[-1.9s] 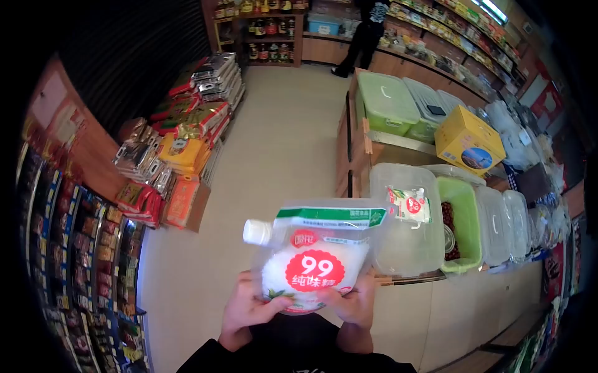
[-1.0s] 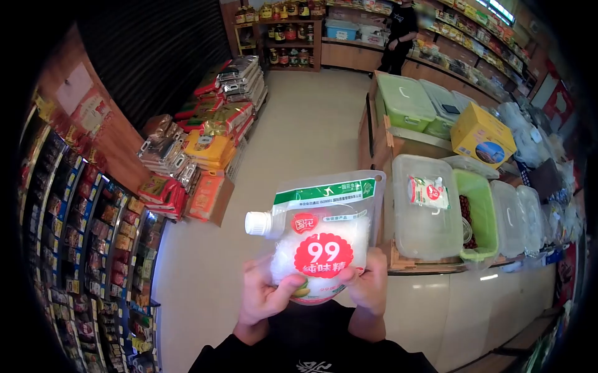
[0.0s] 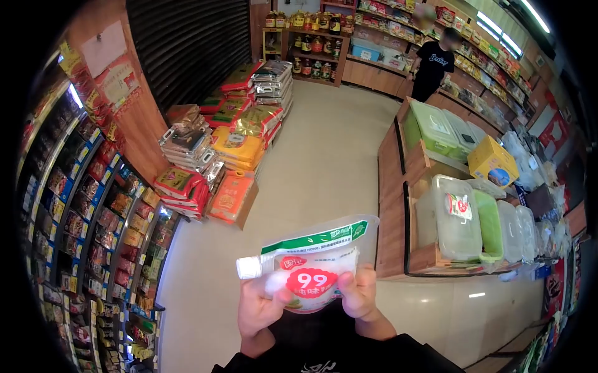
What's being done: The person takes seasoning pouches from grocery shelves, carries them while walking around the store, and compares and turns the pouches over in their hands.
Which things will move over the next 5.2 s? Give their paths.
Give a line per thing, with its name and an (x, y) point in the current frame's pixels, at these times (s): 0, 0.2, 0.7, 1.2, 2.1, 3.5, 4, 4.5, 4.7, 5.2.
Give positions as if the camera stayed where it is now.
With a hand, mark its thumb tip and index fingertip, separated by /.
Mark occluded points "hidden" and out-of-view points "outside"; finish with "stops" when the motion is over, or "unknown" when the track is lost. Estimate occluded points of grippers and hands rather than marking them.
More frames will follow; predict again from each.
clear spouted MSG pouch with red 99 label: (312, 269) (273, 277) (190, 262) (124, 241) (115, 271) (109, 337) (80, 318) hidden hidden hidden
left hand: (288, 287)/(291, 276) (245, 298)/(258, 283) (170, 281)/(173, 257) (119, 253)/(118, 246) (115, 279)/(117, 279) (113, 345)/(118, 343) (88, 325)/(91, 324) (78, 319)/(81, 317) (79, 318)/(80, 315) (91, 335)/(92, 334)
right hand: (340, 275)/(322, 271) (302, 284)/(287, 277) (206, 273)/(206, 270) (128, 241)/(130, 241) (112, 266)/(114, 266) (103, 329)/(107, 332) (74, 312)/(76, 313) (74, 311)/(78, 312) (78, 314)/(79, 312) unknown

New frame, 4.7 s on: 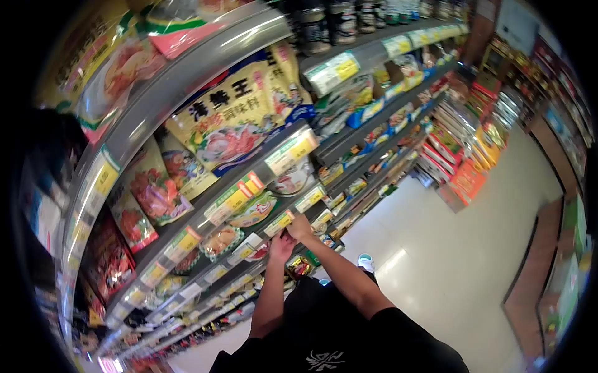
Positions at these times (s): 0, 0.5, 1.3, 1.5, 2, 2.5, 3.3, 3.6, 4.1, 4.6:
left hand: (281, 228)/(287, 224) (304, 267)/(306, 264) (326, 299)/(323, 299) (334, 298)/(330, 298) (341, 299)/(337, 298) (371, 303)/(367, 302) (437, 310)/(433, 307) (476, 360)/(480, 356) (503, 340)/(504, 335) (531, 315)/(531, 311)
right hand: (287, 223)/(291, 220) (383, 321)/(385, 308) unknown

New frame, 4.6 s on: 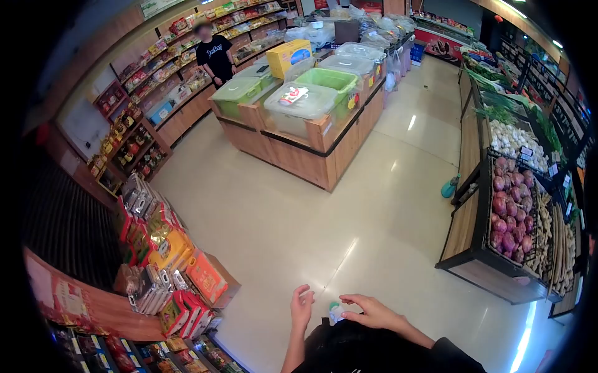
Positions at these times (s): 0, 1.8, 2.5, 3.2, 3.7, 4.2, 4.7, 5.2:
clear spouted MSG pouch with red 99 label: (293, 95) (293, 95) (293, 95) (293, 95) (293, 95) (293, 95) (294, 91) (299, 64)

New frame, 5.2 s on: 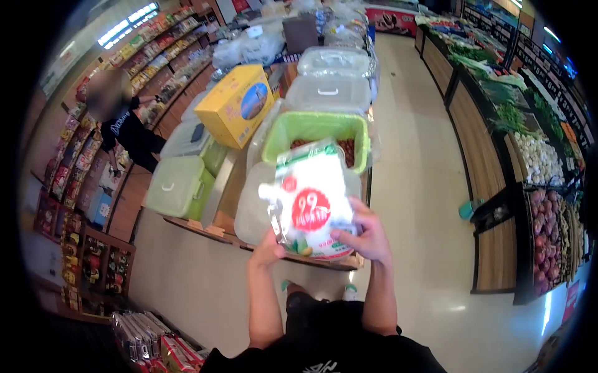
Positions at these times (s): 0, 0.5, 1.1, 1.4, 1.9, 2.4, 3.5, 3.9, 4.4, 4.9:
clear spouted MSG pouch with red 99 label: (311, 201) (318, 226) (314, 280) (319, 267) (327, 273) (336, 259) (308, 242) (305, 244) (317, 237) (299, 224)
left hand: (285, 229)/(293, 210) (273, 245)/(274, 209) (257, 317)/(259, 265) (279, 323)/(279, 291) (293, 307)/(288, 290) (307, 294)/(298, 279) (282, 292)/(279, 268) (278, 294)/(279, 271) (296, 307)/(290, 271) (288, 297)/(276, 260)
right hand: (333, 236)/(331, 219) (356, 261)/(356, 227) (359, 307)/(346, 288) (357, 304)/(342, 283) (354, 302)/(340, 280) (362, 290)/(354, 269) (332, 302)/(329, 281) (330, 304)/(326, 285) (335, 300)/(333, 280) (326, 301)/(323, 272)

